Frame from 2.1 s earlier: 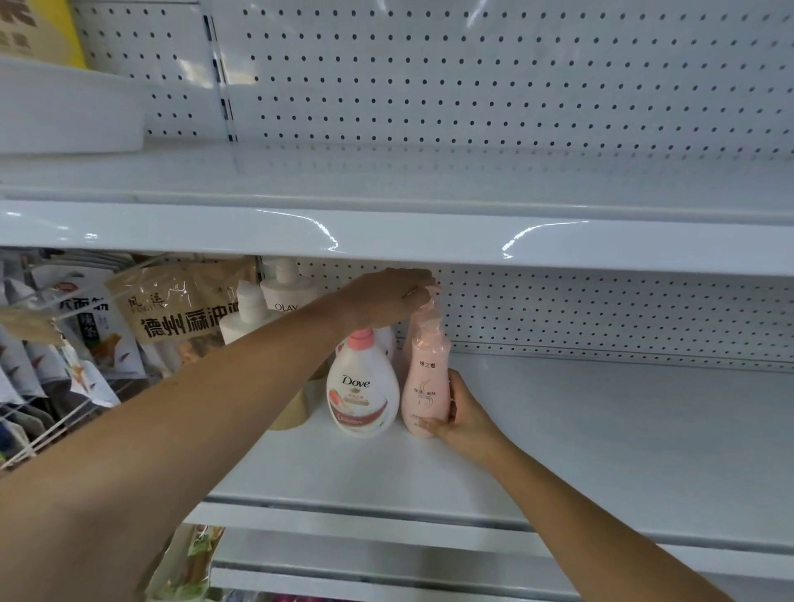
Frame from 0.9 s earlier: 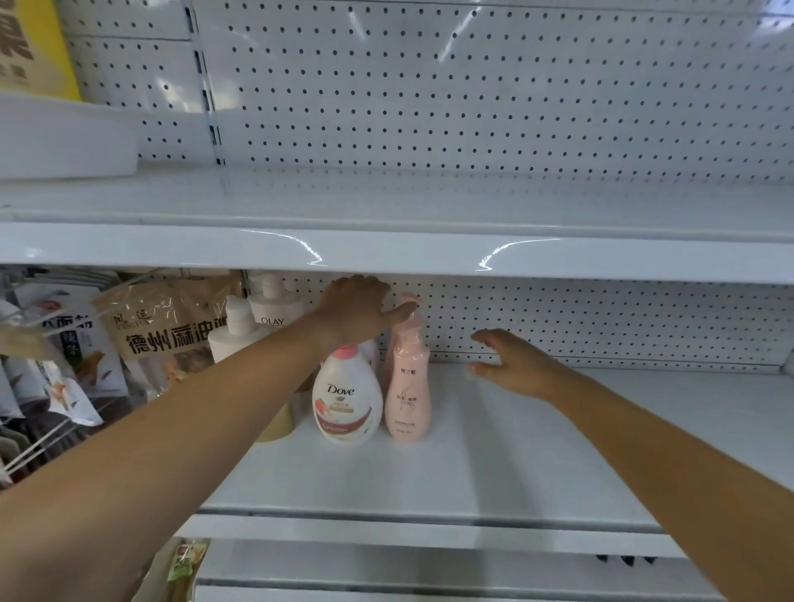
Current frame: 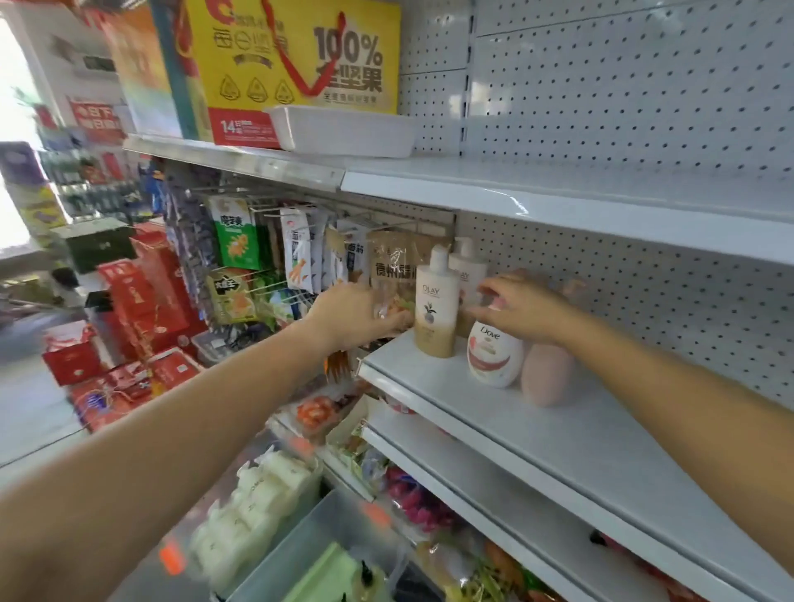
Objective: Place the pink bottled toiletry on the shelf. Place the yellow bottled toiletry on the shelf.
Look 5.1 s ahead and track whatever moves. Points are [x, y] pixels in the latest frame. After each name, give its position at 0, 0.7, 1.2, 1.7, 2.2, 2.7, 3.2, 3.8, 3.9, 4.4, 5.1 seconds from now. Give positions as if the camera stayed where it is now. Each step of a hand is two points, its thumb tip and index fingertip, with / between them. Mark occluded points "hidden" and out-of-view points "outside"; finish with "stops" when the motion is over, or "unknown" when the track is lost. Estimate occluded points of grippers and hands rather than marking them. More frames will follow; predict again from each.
yellow bottle with black pump: hidden outside outside outside outside outside outside [296, 496] [293, 474] [336, 401] [526, 409]
yellow bottle with black pump: hidden [364, 582] [364, 582] [364, 582] [361, 575] [366, 592] [358, 581] [336, 460] [337, 442] [395, 400] [676, 434]
left hand: [411, 312]/[372, 320] [203, 416]/[169, 436] [225, 474]/[204, 486] [307, 550]/[282, 544] outside/[322, 588] outside/[338, 590] outside/[329, 580] [299, 508]/[295, 464] [294, 487]/[294, 441] [332, 406]/[339, 364] [545, 411]/[545, 364]
right hand: [465, 309]/[476, 291] [258, 391]/[273, 366] [268, 456]/[278, 437] [325, 541]/[327, 520] [366, 583]/[348, 555] [377, 596]/[349, 572] [369, 584]/[343, 565] [339, 480]/[327, 444] [338, 463]/[329, 425] [393, 404]/[400, 354] [688, 429]/[690, 354]

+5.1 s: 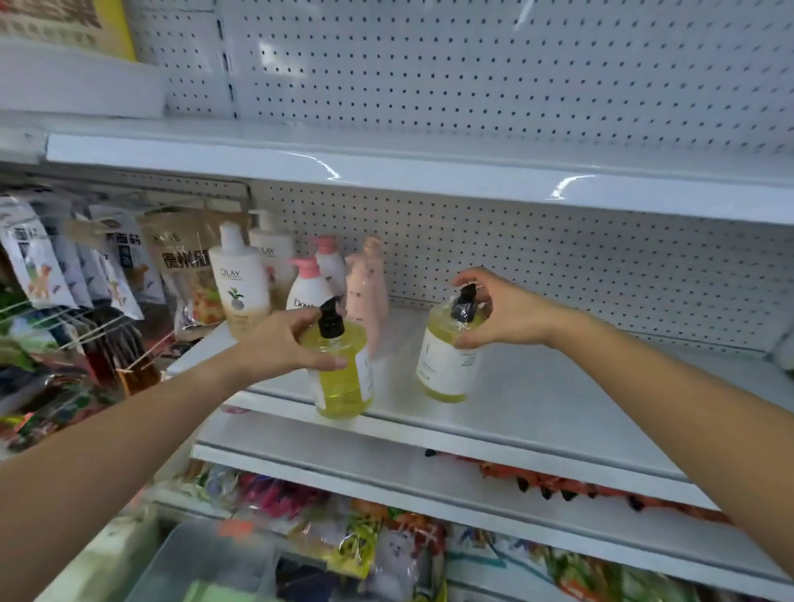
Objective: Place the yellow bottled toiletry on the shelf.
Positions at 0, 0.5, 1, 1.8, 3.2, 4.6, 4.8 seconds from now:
yellow bottle with black pump: [339, 369] [363, 366] [344, 360] [348, 358] [359, 355] [414, 334] [411, 323]
yellow bottle with black pump: [450, 350] [461, 326] [417, 298] [410, 296] [400, 291] [375, 260] [375, 260]
left hand: [348, 365]/[346, 322] [363, 367]/[374, 325] [342, 362]/[360, 317] [346, 363]/[364, 315] [355, 360]/[375, 313] [407, 325]/[428, 268] [423, 316]/[427, 263]
right hand: [454, 343]/[449, 284] [466, 326]/[464, 293] [430, 304]/[427, 281] [420, 301]/[415, 279] [409, 303]/[406, 273] [408, 365]/[414, 334] [398, 351]/[415, 319]

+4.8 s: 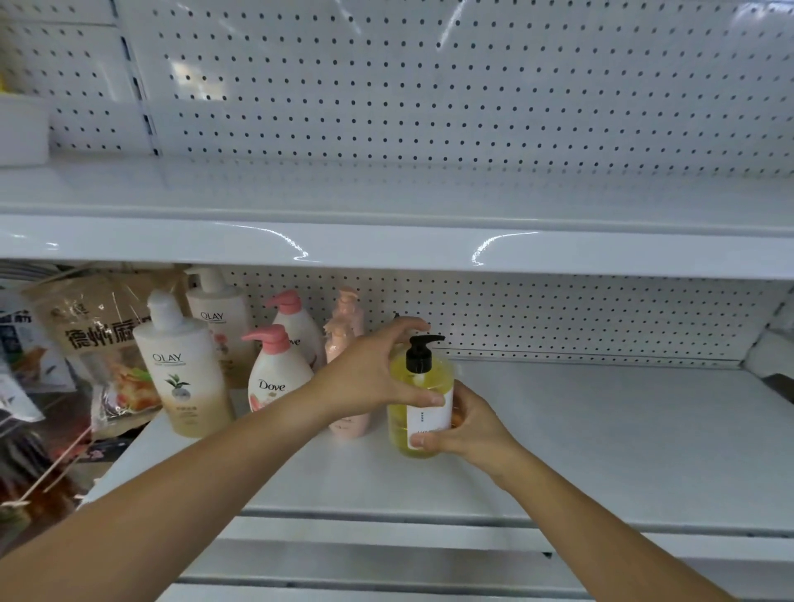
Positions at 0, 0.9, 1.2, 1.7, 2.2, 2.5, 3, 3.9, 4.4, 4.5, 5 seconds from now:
yellow bottle with black pump: [419, 403] [419, 404] [418, 402] [418, 396] [405, 397] stops
left hand: [441, 400]/[432, 328] [427, 402]/[440, 340] [431, 382]/[441, 330] [405, 316]/[418, 294] [408, 325]/[399, 327] [439, 328]/[403, 323] [425, 344]/[404, 328] [419, 348]/[395, 336] [443, 319]/[406, 307] [444, 316]/[405, 302] [336, 376]/[260, 394]
right hand: [410, 443]/[419, 391] [418, 446]/[420, 378] [415, 443]/[423, 376] [409, 433]/[424, 374] [397, 433]/[411, 378] [394, 432]/[410, 378] [391, 432]/[409, 377] [391, 437]/[409, 378] [496, 343]/[498, 311] [499, 331]/[502, 298] [401, 335]/[389, 302]

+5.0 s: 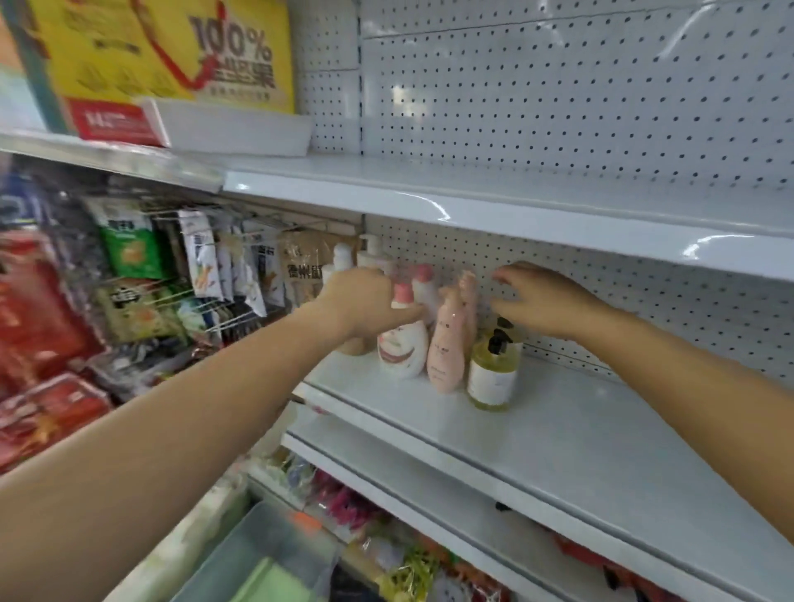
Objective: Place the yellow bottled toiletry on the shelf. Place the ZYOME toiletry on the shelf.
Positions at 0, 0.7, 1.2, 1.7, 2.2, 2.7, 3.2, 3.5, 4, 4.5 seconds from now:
cream ZYOME pump bottle: hidden [176, 518] [176, 518] [176, 518] [176, 518] [172, 520] [167, 507] [162, 461] [182, 399] [309, 364]
cream ZYOME pump bottle: hidden [136, 566] [136, 566] [136, 566] [136, 566] [134, 564] [131, 548] [118, 507] [125, 421] [240, 362]
left hand: [428, 308]/[380, 311] [80, 481]/[36, 497] [109, 525]/[74, 559] [137, 548]/[113, 570] [150, 552]/[97, 565] [166, 551]/[103, 577] [146, 545]/[123, 553] [131, 508]/[118, 509] [128, 444]/[127, 416] [234, 399]/[252, 354]
right hand: [486, 297]/[487, 274] [129, 441]/[152, 415] [139, 496]/[154, 481] [163, 516]/[178, 501] [162, 532]/[177, 503] [161, 538]/[177, 507] [156, 525]/[173, 498] [150, 478]/[167, 446] [162, 422]/[190, 380] [281, 395]/[326, 341]

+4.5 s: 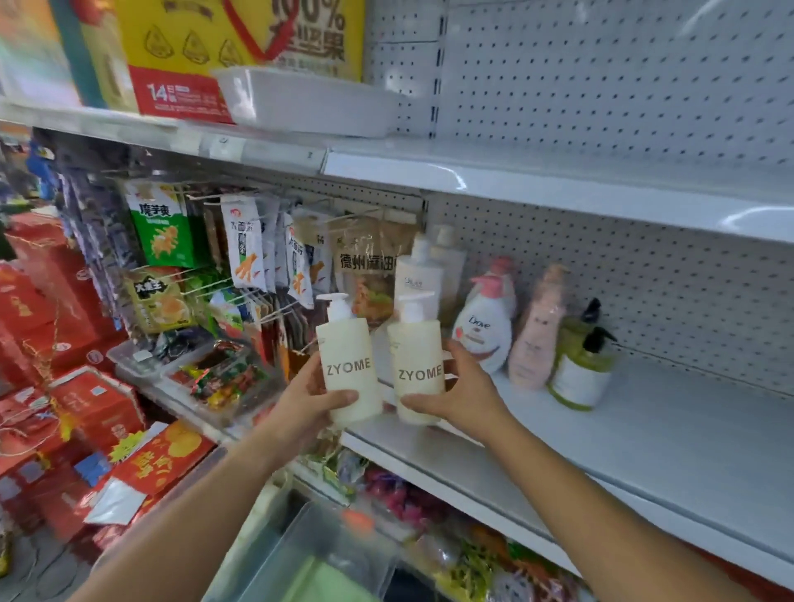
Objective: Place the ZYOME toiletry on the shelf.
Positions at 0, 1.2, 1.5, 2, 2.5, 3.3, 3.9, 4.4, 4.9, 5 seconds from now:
cream ZYOME pump bottle: [417, 366] [716, 377] [675, 353] [651, 350] [646, 341] [674, 337] stops
cream ZYOME pump bottle: [349, 365] [615, 389] [595, 391] [577, 391] [579, 392] [623, 389] [703, 401] [688, 383] [666, 386] [660, 384]
left hand: [364, 407]/[354, 355] [626, 428]/[621, 368] [604, 426]/[597, 363] [589, 427]/[580, 367] [592, 426]/[582, 366] [635, 427]/[625, 366] [717, 446]/[702, 378] [698, 424]/[691, 355] [680, 318]/[690, 295] [686, 328]/[687, 301]
right hand: [401, 401]/[432, 340] [672, 403]/[725, 365] [638, 378]/[680, 342] [615, 372]/[653, 343] [606, 367]/[645, 338] [690, 379]/[714, 351] [696, 448]/[724, 379] [668, 428]/[702, 366] [643, 417]/[686, 368] [638, 414]/[680, 366]

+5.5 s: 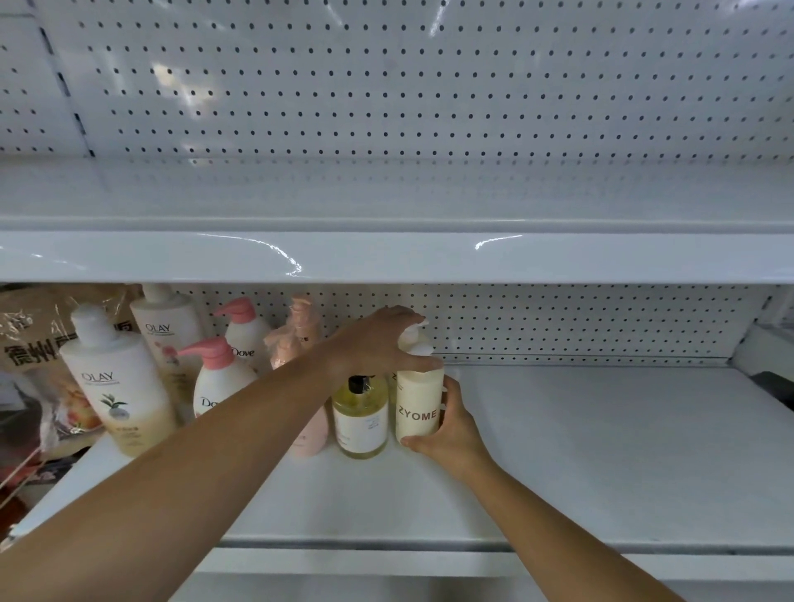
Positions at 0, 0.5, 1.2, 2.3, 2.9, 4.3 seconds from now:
cream ZYOME pump bottle: [418, 400] [415, 401] [414, 403] [444, 452] hidden hidden
left hand: [439, 362]/[426, 315] [438, 359]/[426, 315] [439, 355]/[424, 314] [147, 591]/outside outside outside
right hand: [400, 443]/[430, 380] [396, 444]/[423, 383] [399, 451]/[421, 389] [243, 475]/[248, 441] outside outside

